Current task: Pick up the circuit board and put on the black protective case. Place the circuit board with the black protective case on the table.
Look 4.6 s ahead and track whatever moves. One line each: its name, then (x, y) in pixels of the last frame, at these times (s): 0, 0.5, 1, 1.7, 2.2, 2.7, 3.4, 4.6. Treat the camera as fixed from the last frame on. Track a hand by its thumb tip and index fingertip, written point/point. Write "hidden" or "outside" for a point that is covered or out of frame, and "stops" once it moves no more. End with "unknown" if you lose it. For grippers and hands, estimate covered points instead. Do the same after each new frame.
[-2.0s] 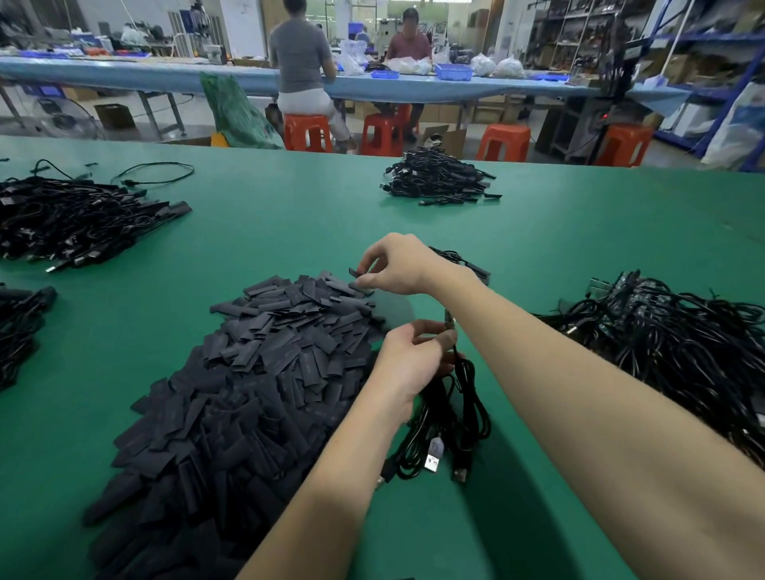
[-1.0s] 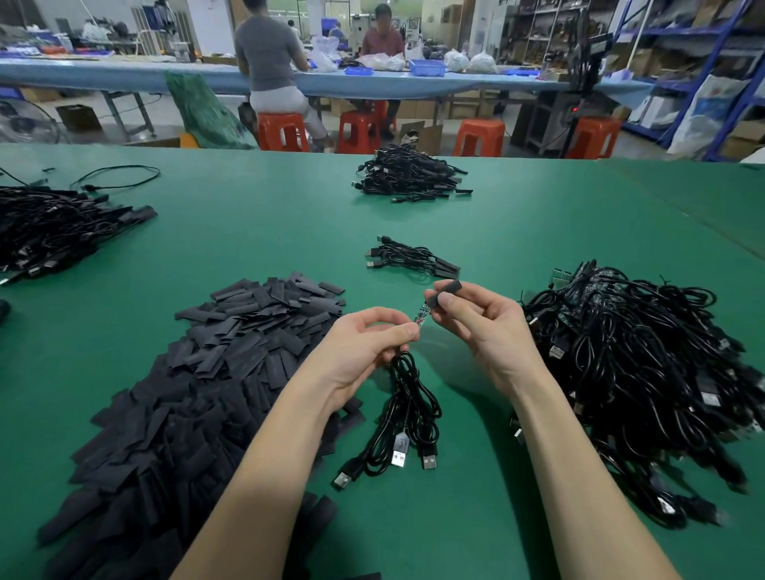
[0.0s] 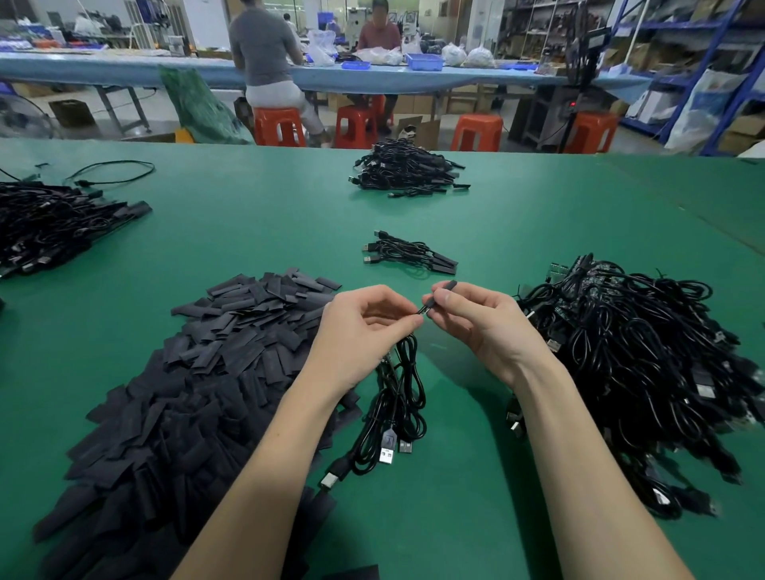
black USB cable with circuit board: (409, 377) (408, 375) (409, 363) (418, 329) (413, 252) (404, 251) stops
black protective sleeve: (440, 295) (436, 299) (426, 290) (457, 271) (446, 264) (451, 259) stops
black USB cable with circuit board: (373, 433) (373, 433) (373, 433) (373, 433) (373, 433) (373, 433) (417, 390) (434, 402)
black USB cable with circuit board: (406, 421) (406, 421) (406, 421) (406, 421) (406, 421) (406, 421) (446, 390) (463, 386)
left hand: (421, 322)/(416, 317) (424, 323)/(421, 316) (416, 318)/(409, 309) (433, 321)/(428, 300) (391, 257)/(397, 258) (392, 277)/(386, 285) (414, 304)/(412, 302) (411, 316)/(408, 320)
right hand: (439, 297)/(431, 292) (433, 303)/(424, 299) (421, 291)/(422, 270) (457, 274)/(467, 262) (434, 305)/(432, 315) (374, 361)/(390, 360) (421, 292)/(421, 298) (443, 293)/(442, 296)

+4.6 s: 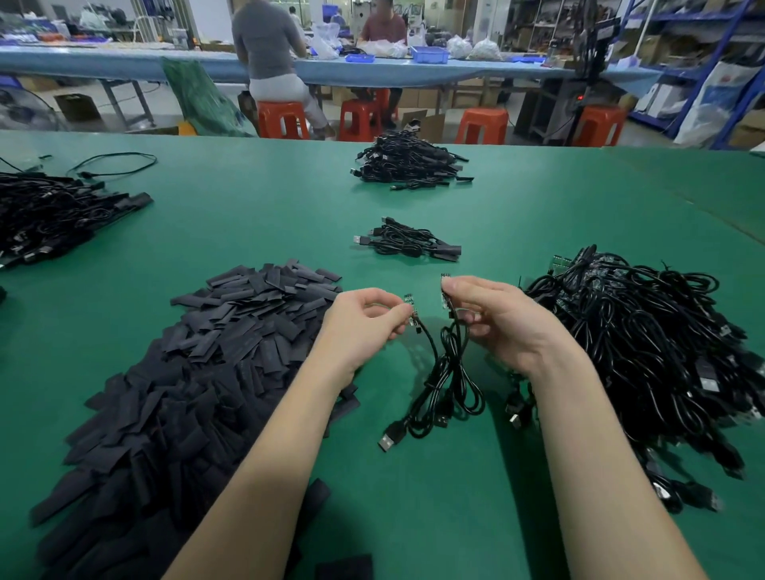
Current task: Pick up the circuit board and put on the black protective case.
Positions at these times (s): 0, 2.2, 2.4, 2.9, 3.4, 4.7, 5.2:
black USB cable with circuit board: (430, 392) (418, 359) (414, 355) (399, 366) (380, 373) (386, 316) (396, 315)
black protective sleeve: hidden (417, 250) (462, 270) (461, 268) (452, 280) (452, 286) (449, 287)
black USB cable with circuit board: (460, 377) (397, 370) stops
left hand: (410, 308)/(407, 311) (431, 306)/(419, 299) (433, 298)/(426, 297) (432, 317)/(435, 314) (424, 327)/(430, 324) (426, 313)/(420, 312) (429, 315)/(425, 312)
right hand: (441, 283)/(441, 287) (395, 255)/(405, 257) (445, 272)/(461, 266) (456, 267)/(449, 263) (449, 282)/(441, 270) (448, 284)/(439, 280) (445, 284)/(437, 284)

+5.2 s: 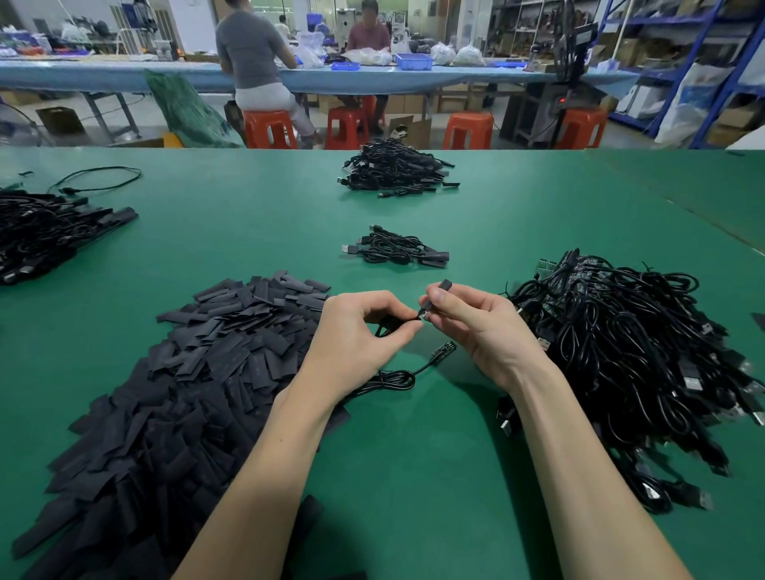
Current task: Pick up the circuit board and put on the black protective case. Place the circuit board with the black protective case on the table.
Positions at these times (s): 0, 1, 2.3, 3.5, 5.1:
black USB cable with circuit board: (385, 325) (378, 322) (362, 327) (374, 274) (374, 274)
black protective sleeve: (436, 295) (433, 296) (407, 281) (426, 269) (426, 269)
black USB cable with circuit board: (387, 380) (387, 380) (387, 380) (410, 351) hidden
left hand: (418, 324)/(414, 322) (416, 318)/(412, 318) (398, 303)/(395, 302) (409, 348)/(408, 341) unknown
right hand: (433, 294)/(425, 293) (426, 299)/(422, 293) (410, 329)/(416, 322) (422, 350)/(422, 347) (325, 325)/(309, 323)

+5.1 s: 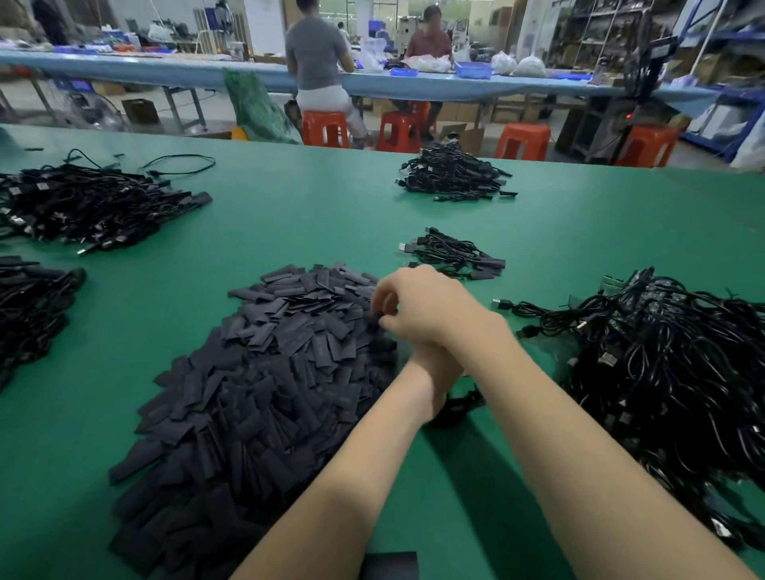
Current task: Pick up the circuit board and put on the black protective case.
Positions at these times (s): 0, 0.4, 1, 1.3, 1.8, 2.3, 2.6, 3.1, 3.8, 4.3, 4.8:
black USB cable with circuit board: hidden hidden (463, 398) (452, 399) (431, 394) (426, 398) (416, 403) (422, 395) (434, 377) (434, 376) (438, 369)
black protective sleeve: hidden (363, 316) (463, 265) (500, 283) (515, 277) (506, 286) (504, 298) (493, 303) (502, 294) (493, 298) (481, 290)
right hand: (385, 317)/(369, 313) (359, 311)/(355, 307) (439, 269)/(460, 276) (487, 293)/(500, 289) (499, 282)/(504, 275) (502, 284)/(497, 280) (500, 296)/(495, 291) (489, 306)/(486, 298) (496, 291)/(492, 296) (487, 300)/(479, 302) (480, 287)/(481, 269)

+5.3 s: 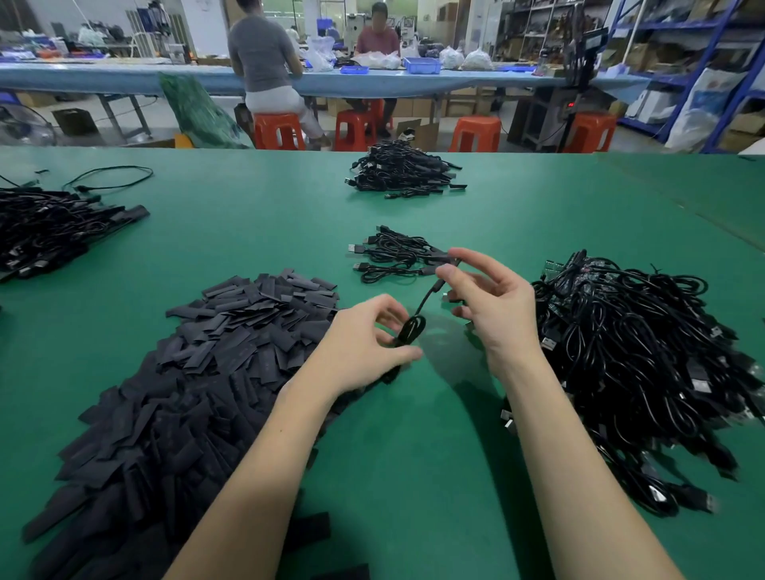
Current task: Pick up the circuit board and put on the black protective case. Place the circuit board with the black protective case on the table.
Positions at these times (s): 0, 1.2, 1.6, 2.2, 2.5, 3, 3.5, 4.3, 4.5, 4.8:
black USB cable with circuit board: (405, 337) (416, 272) (412, 255) hidden hidden hidden hidden hidden hidden hidden
black protective sleeve: (445, 275) (467, 274) (458, 256) hidden hidden hidden hidden hidden hidden hidden
circuit board panel with USB cables: hidden hidden hidden (586, 324) (586, 313) (592, 306) (579, 286) (454, 303) (424, 387) (427, 409)
left hand: (422, 347)/(409, 324) (423, 277)/(427, 264) (441, 273)/(437, 257) (563, 249)/(554, 254) (580, 233)/(579, 250) (590, 250)/(590, 252) (580, 208)/(577, 208) (460, 203)/(481, 208) (433, 299)/(446, 300) (443, 324)/(444, 325)
right hand: (443, 270)/(447, 256) (425, 320)/(432, 310) (432, 319)/(437, 308) (542, 277)/(539, 285) (591, 253)/(601, 239) (615, 258)/(625, 245) (644, 238)/(645, 223) (540, 264)/(538, 257) (505, 348)/(519, 346) (459, 298)/(465, 298)

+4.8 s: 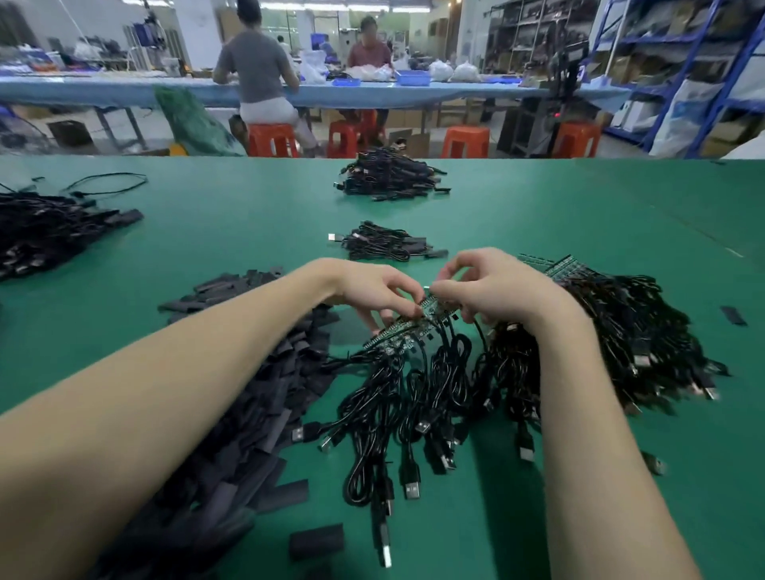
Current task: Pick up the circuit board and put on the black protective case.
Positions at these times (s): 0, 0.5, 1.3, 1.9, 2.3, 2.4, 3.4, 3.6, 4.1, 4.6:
circuit board panel with USB cables: (404, 389) (404, 387) (405, 379) (401, 374) (396, 377) (396, 379) (383, 394) stops
black USB cable with circuit board: hidden hidden hidden (467, 374) (461, 377) (460, 377) (430, 366) (428, 365) (428, 387) (428, 409)
left hand: (421, 312)/(422, 313) (394, 313)/(366, 321) (429, 382)/(410, 383) (428, 282)/(425, 281) (422, 282)/(425, 283) (422, 281)/(422, 282) (403, 277)/(405, 271) (398, 276)/(392, 271) unknown
right hand: (433, 285)/(439, 285) (439, 295)/(433, 290) (427, 284)/(432, 279) (422, 269)/(429, 273) (427, 273)/(422, 272) (424, 273)/(419, 272) (392, 254)/(395, 260) (400, 229)/(413, 243) unknown

